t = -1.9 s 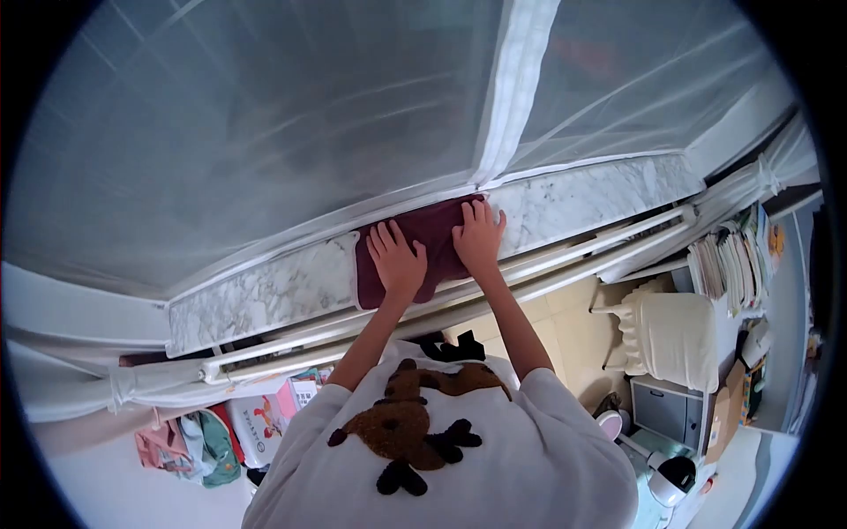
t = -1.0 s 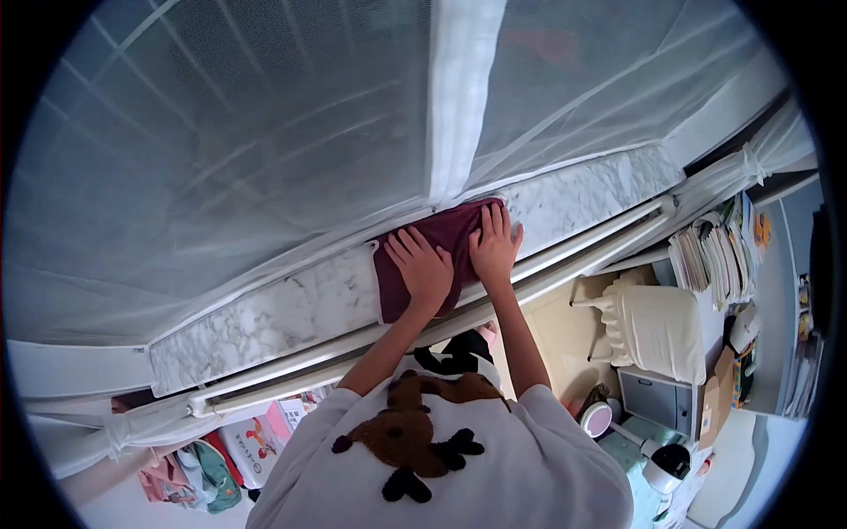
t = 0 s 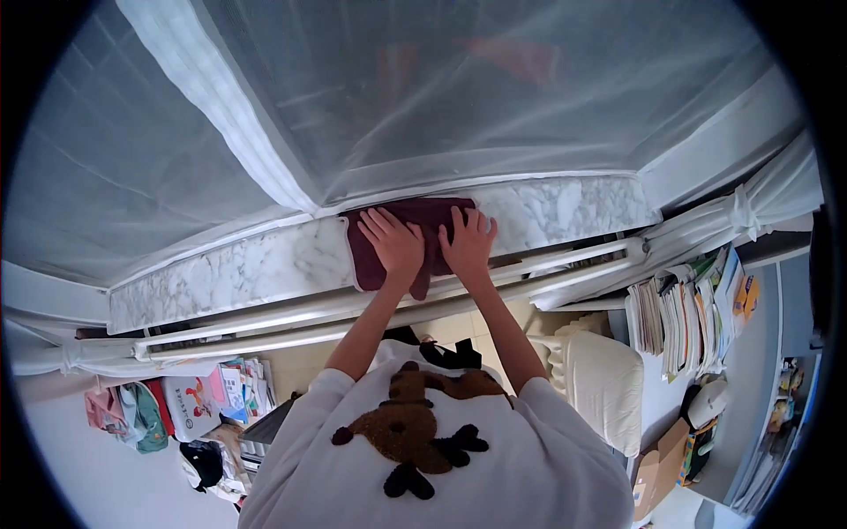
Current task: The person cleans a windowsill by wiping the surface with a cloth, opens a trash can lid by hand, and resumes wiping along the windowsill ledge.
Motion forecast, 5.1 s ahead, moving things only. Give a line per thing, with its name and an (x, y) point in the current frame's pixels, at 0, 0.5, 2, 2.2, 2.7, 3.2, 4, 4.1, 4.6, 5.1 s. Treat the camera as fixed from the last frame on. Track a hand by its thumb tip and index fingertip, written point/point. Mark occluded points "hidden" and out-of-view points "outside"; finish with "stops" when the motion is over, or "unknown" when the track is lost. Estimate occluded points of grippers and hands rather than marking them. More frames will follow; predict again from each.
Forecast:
maroon cleaning cloth: (418, 237) (430, 230) (585, 210) (596, 210) (597, 208) (574, 210) (539, 218) (541, 218) (535, 222) (486, 227)
left hand: (408, 224)/(379, 208) (424, 218)/(393, 204) (589, 204)/(572, 182) (600, 203)/(586, 181) (599, 209)/(591, 183) (569, 224)/(566, 197) (522, 228)/(520, 203) (523, 228)/(523, 202) (514, 227)/(512, 202) (460, 217)/(446, 203)
right hand: (444, 227)/(457, 207) (454, 224)/(463, 201) (600, 208)/(608, 194) (613, 209)/(620, 196) (607, 206)/(619, 194) (589, 199)/(600, 184) (554, 208)/(563, 189) (557, 203)/(566, 186) (552, 205)/(561, 189) (505, 215)/(512, 192)

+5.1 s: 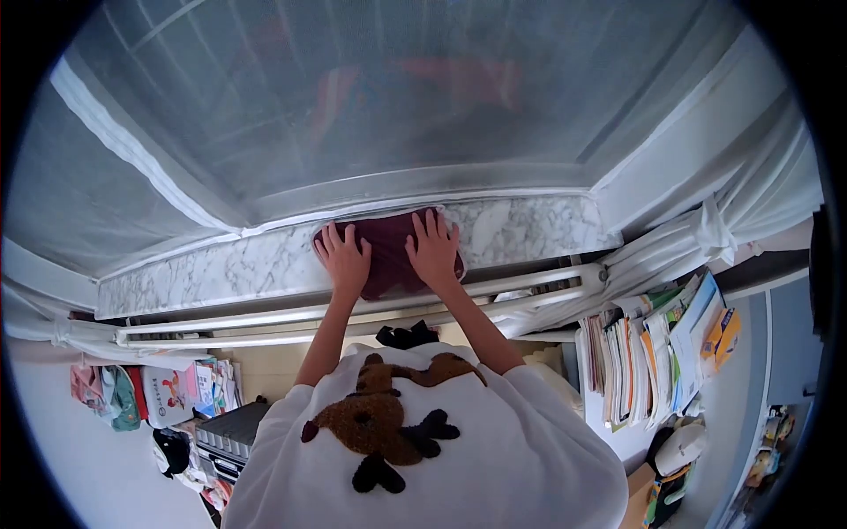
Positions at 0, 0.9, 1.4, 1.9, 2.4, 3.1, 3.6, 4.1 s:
left hand: (362, 240)/(349, 227) (366, 242)/(361, 221) (366, 239)/(349, 224) (367, 240)/(354, 219) (375, 243)/(388, 220) stops
right hand: (410, 238)/(418, 214) (425, 227)/(439, 209) (429, 227)/(441, 208) (424, 233)/(420, 210) (416, 233)/(405, 213) (412, 230)/(405, 211) (411, 231)/(404, 211) (403, 232)/(395, 213)

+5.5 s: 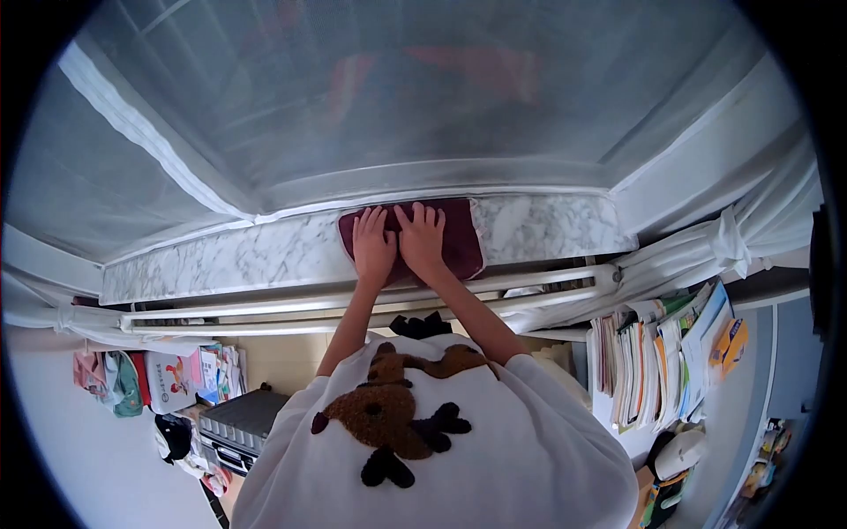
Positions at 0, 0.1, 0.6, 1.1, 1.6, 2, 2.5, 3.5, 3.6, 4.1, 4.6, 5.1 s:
left hand: (386, 231)/(382, 212) (378, 233)/(372, 214) (371, 233)/(354, 212) (370, 230)/(348, 213) (366, 229)/(349, 211) (365, 227)/(345, 211) (360, 227)/(334, 214) (362, 230)/(349, 212) (362, 231)/(349, 213) (394, 231)/(387, 212) (395, 233)/(376, 213) (412, 230)/(395, 206)
right hand: (403, 231)/(399, 208) (403, 230)/(400, 208) (377, 231)/(373, 212) (370, 230)/(364, 210) (366, 230)/(361, 211) (365, 228)/(359, 210) (362, 227)/(356, 209) (368, 233)/(365, 214) (383, 241)/(380, 219) (459, 228)/(469, 204) (454, 231)/(456, 209) (456, 230)/(458, 208)

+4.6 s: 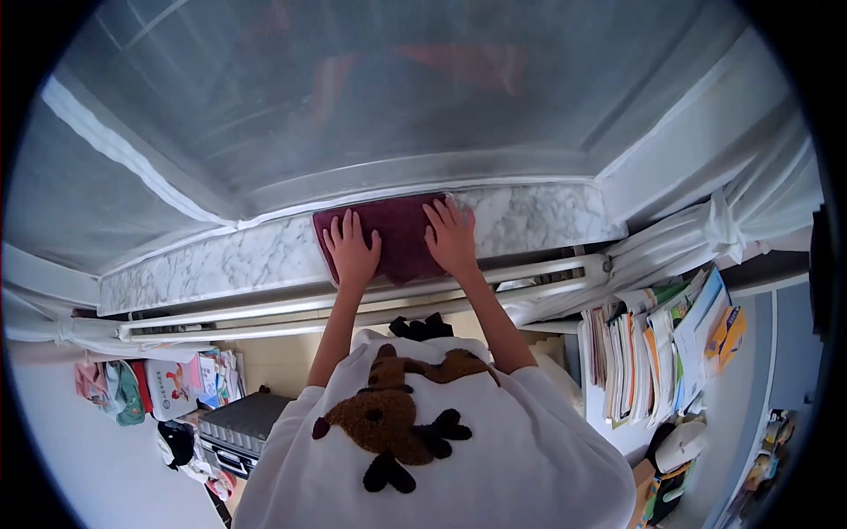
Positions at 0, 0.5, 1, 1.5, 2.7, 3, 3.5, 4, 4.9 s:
maroon cleaning cloth: (393, 239) (401, 237) (453, 228) (496, 230) (512, 228) (525, 227) (547, 225) (542, 223) (514, 235)
left hand: (372, 232)/(353, 213) (389, 228)/(371, 205) (460, 234)/(457, 201) (516, 224)/(527, 196) (528, 224)/(537, 196) (545, 222)/(556, 194) (569, 219)/(580, 194) (557, 233)/(570, 210) (507, 256)/(524, 235)
right hand: (431, 227)/(433, 204) (434, 225)/(435, 203) (486, 216)/(490, 196) (543, 207)/(553, 190) (540, 205)/(553, 190) (561, 202)/(574, 190) (579, 207)/(592, 196) (574, 229)/(590, 220) (566, 251)/(564, 243)

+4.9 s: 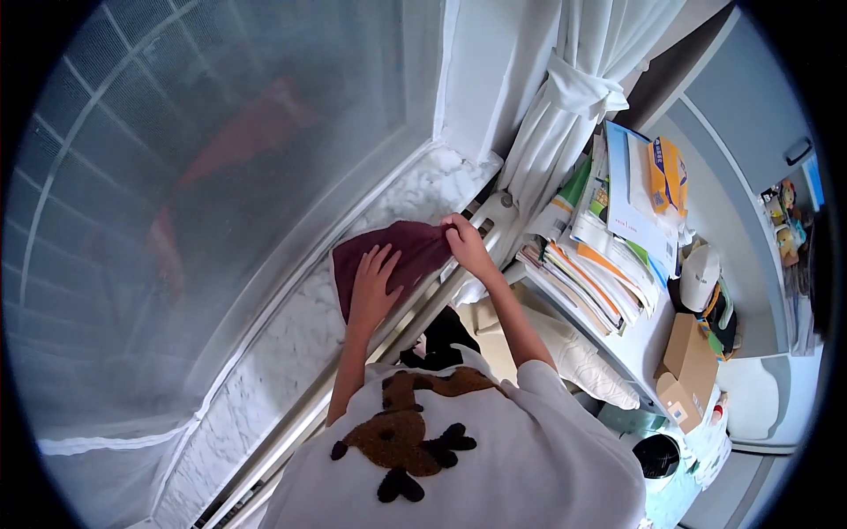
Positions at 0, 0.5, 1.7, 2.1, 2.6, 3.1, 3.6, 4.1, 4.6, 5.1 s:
maroon cleaning cloth: (392, 261) (385, 265) (446, 174) (429, 207) (462, 185) (419, 227) (442, 178) (405, 237) (481, 176) (441, 210)
left hand: (401, 282)/(400, 254) (369, 249)/(372, 232) (422, 232)/(430, 222) (416, 218)/(418, 210) (405, 215)/(413, 212) (381, 216)/(392, 209) (376, 218)/(391, 211) (377, 218)/(389, 210) (396, 217)/(401, 211) (392, 219)/(396, 211)
right hand: (449, 232)/(442, 227) (392, 296)/(394, 235) (441, 154)/(442, 151) (426, 195)/(428, 182) (464, 167)/(467, 157) (421, 210)/(419, 196) (442, 158)/(447, 155) (398, 221)/(397, 207) (503, 162)/(506, 156) (444, 190)/(451, 188)

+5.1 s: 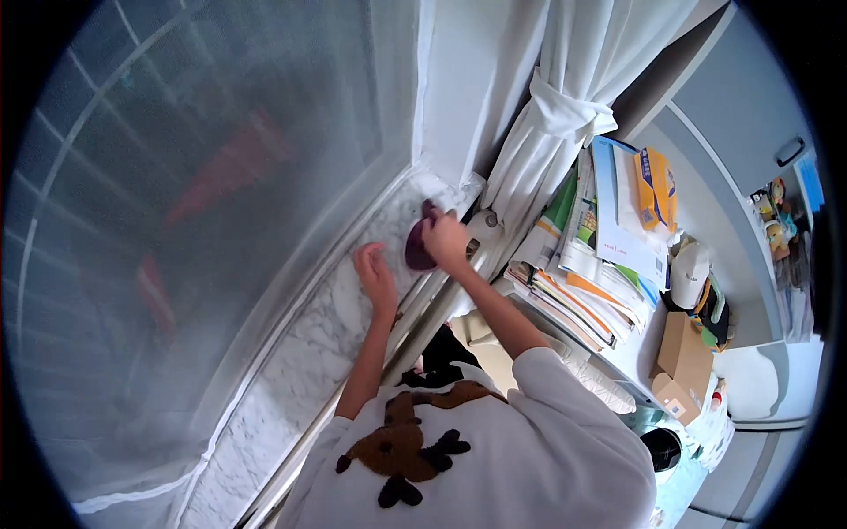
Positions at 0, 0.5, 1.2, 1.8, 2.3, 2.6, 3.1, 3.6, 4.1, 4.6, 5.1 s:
maroon cleaning cloth: (425, 239) (424, 212) (377, 300) (406, 233) (345, 301) (341, 349) (426, 200) (325, 334) (400, 232) (334, 308) (321, 348)
left hand: (376, 255)/(380, 247) (423, 315)/(430, 309) (374, 308)/(390, 296) (374, 312)/(400, 300) (369, 317)/(392, 306) (365, 314)/(387, 301) (378, 323)/(394, 309) (338, 362)/(344, 343) (331, 379)/(335, 371) (295, 452)/(297, 441) (267, 467)/(275, 462)
right hand: (427, 220)/(434, 216) (421, 191)/(428, 184) (371, 284)/(365, 270) (408, 215)/(405, 200) (338, 298)/(340, 283) (333, 335)/(322, 322) (416, 186)/(422, 179) (323, 349)/(311, 331) (394, 223)/(395, 201) (329, 319)/(321, 302) (319, 337)/(301, 326)

